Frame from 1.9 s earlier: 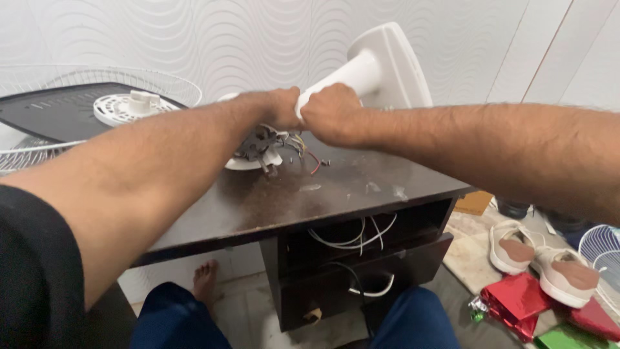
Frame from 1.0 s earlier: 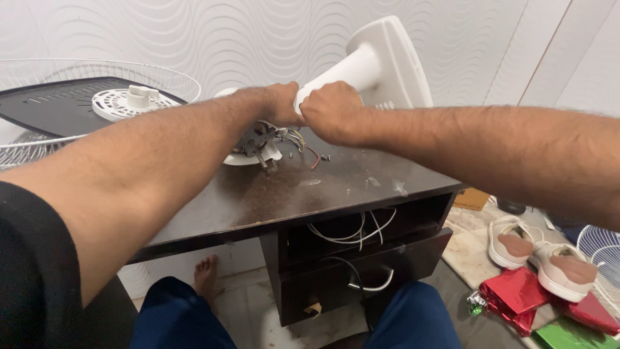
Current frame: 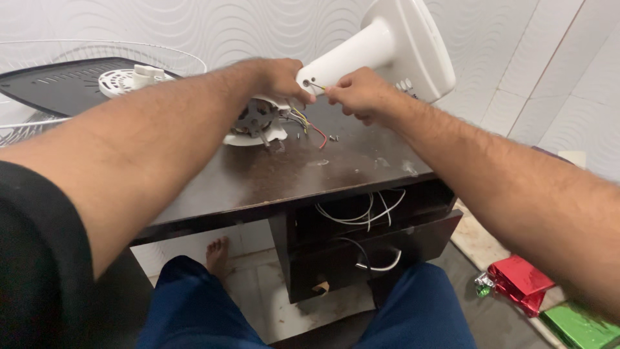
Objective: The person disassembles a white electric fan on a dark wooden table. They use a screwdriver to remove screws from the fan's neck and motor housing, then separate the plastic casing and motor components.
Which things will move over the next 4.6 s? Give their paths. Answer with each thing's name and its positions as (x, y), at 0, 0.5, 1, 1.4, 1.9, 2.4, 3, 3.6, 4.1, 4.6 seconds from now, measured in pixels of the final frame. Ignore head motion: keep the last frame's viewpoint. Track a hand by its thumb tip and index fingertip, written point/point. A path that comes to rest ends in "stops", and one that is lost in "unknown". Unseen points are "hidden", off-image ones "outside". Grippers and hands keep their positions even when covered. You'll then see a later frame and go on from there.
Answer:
white electric fan body: (338, 60) (336, 61) (333, 59) (336, 57) (337, 55) (345, 50) (348, 47) (339, 54) (331, 58) (334, 51)
right hand: (326, 90)/(333, 106) (331, 81)/(343, 86) (324, 88)/(332, 87) (326, 89)/(333, 86) (324, 87)/(326, 104) (323, 97)/(331, 91) (321, 90)/(333, 86) (324, 91)/(334, 105) (326, 86)/(335, 83) (325, 93)/(329, 82)

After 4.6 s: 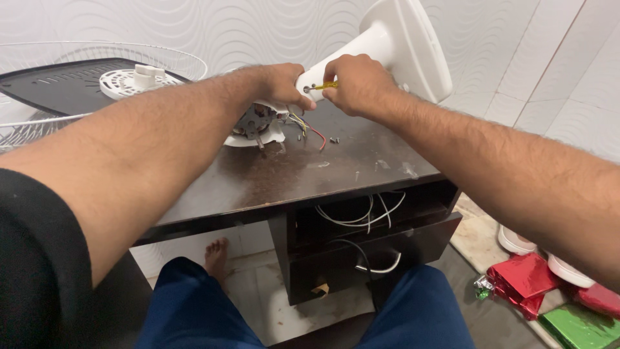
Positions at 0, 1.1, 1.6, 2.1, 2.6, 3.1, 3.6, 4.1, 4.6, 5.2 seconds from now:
white electric fan body: (337, 53) (348, 51) (339, 59) (341, 66) (343, 62) (343, 66) (341, 71) stops
yellow-handled screwdriver: (327, 85) (317, 88) (319, 92) (324, 99) (324, 100) (325, 101) (318, 106) (320, 107) (329, 108) (320, 109)
left hand: (312, 110)/(300, 89) (313, 112)/(301, 90) (313, 113)/(301, 86) (313, 116)/(302, 86) (315, 115)/(301, 87) (309, 115)/(298, 100) (306, 122)/(289, 110) stops
right hand: (327, 96)/(331, 85) (321, 95)/(334, 88) (323, 86)/(340, 101) (329, 98)/(320, 107) (331, 105)/(335, 101) (323, 97)/(323, 104) (321, 106)/(340, 111) (332, 118)/(336, 115) (329, 102)/(327, 120) (332, 114)/(339, 112)

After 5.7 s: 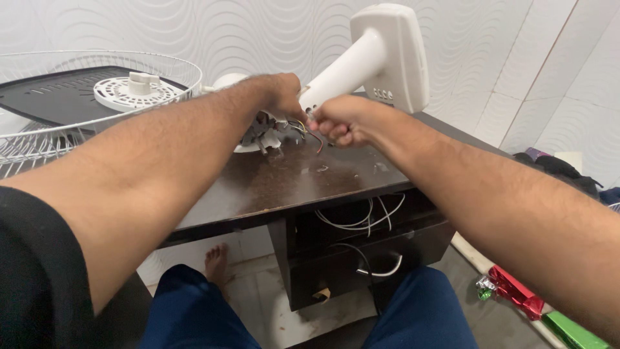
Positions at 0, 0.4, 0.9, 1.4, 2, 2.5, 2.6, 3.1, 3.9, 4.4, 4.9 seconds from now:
yellow-handled screwdriver: (313, 117) (319, 117) (326, 118) (325, 118) (322, 119) (315, 116) (317, 117) (329, 124) (312, 114) (321, 116) (311, 113)
left hand: (305, 128)/(289, 114) (304, 129)/(286, 114) (303, 128)/(287, 112) (302, 127)/(285, 112) (302, 118)/(291, 109) (296, 116)/(290, 112) (296, 118)/(289, 114) (312, 102)/(292, 109) stops
right hand: (310, 118)/(311, 129) (327, 129)/(332, 126) (329, 111)/(327, 126) (320, 121)/(328, 121) (329, 115)/(320, 125) (319, 122)/(326, 123) (324, 127)/(328, 126) (331, 118)/(322, 133) (313, 122)/(330, 128) (324, 111)/(322, 121) (313, 121)/(329, 125)

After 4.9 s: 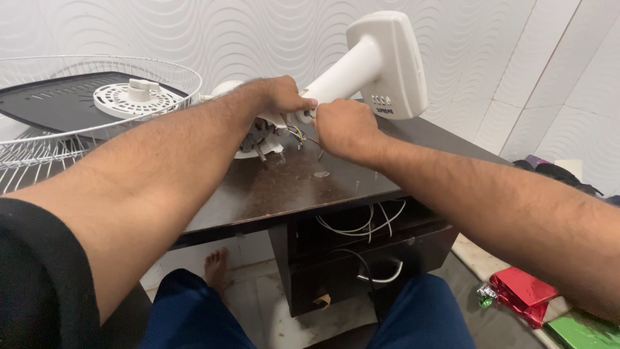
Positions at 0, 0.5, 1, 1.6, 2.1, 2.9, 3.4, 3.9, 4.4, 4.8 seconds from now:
yellow-handled screwdriver: (313, 117) (316, 120) (320, 123) (318, 120) (317, 118) (314, 117) (345, 128) (365, 115) (358, 108) (360, 105)
left hand: (315, 106)/(292, 112) (314, 107)/(290, 113) (314, 108)/(291, 113) (314, 111)/(290, 113) (313, 110)/(288, 111) (314, 108)/(291, 110) (316, 109)/(295, 108) (308, 123)/(297, 109) (299, 110)/(312, 102) (296, 106)/(298, 90)
right hand: (315, 125)/(331, 129) (316, 117)/(333, 116) (317, 119)/(322, 129) (313, 117)/(335, 125) (315, 126)/(335, 127) (314, 117)/(335, 124) (335, 131)/(353, 140) (354, 114)/(368, 132) (354, 109)/(362, 129) (361, 105)/(364, 128)

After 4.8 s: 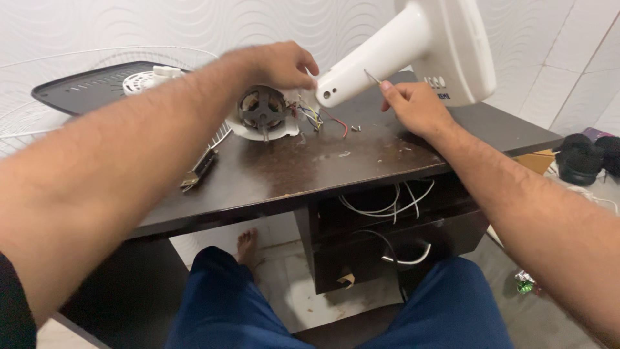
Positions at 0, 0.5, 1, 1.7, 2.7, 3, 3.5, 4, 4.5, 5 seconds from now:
yellow-handled screwdriver: (382, 84) (387, 77) (389, 83) (403, 69) (365, 111) (358, 93) (355, 96) (348, 96) (344, 103) (340, 109)
left hand: (313, 89)/(315, 71) (321, 122)/(316, 98) (325, 117)/(317, 74) (328, 104)/(321, 96) (341, 85)/(331, 91) (343, 82)/(330, 93) (347, 79)/(327, 92) (348, 79)/(328, 96) (330, 91)/(316, 100) (345, 86)/(320, 100)
right hand: (383, 85)/(387, 109) (386, 84)/(392, 102) (383, 89)/(390, 92) (397, 74)/(398, 91) (368, 113)/(371, 114) (356, 98)/(361, 93) (352, 106)/(358, 97) (353, 105)/(370, 96) (345, 110)/(351, 103) (340, 111)/(339, 117)

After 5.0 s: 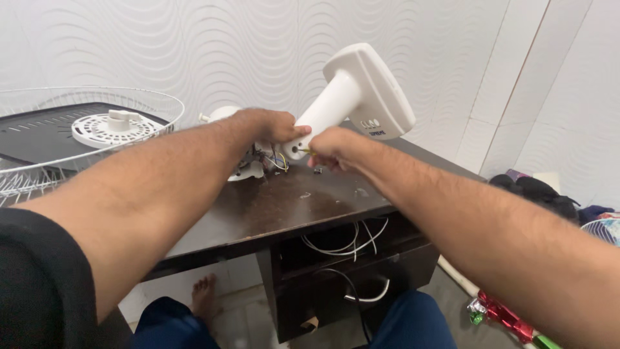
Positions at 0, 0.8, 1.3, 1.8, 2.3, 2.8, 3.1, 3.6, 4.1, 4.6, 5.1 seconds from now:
yellow-handled screwdriver: (307, 150) (304, 154) (305, 155) (306, 157) hidden hidden hidden (321, 158) (314, 154) (306, 150) (315, 157)
left hand: (310, 131)/(288, 142) (311, 131)/(286, 145) (308, 132)/(288, 145) (312, 133)/(289, 142) (313, 130)/(289, 147) (311, 133)/(291, 142) (310, 132)/(289, 146) (315, 133)/(291, 142) (298, 138)/(289, 144) (312, 131)/(291, 143) (312, 133)/(293, 144)
right hand: (307, 153)/(306, 157) (311, 164)/(321, 166) (310, 149)/(311, 145) (309, 155)/(305, 165) (306, 159)/(301, 166) (320, 158)/(318, 167) (320, 167)/(322, 163) (316, 154)/(322, 172) (318, 159)/(316, 151) (313, 158)/(320, 163) (317, 149)/(331, 174)

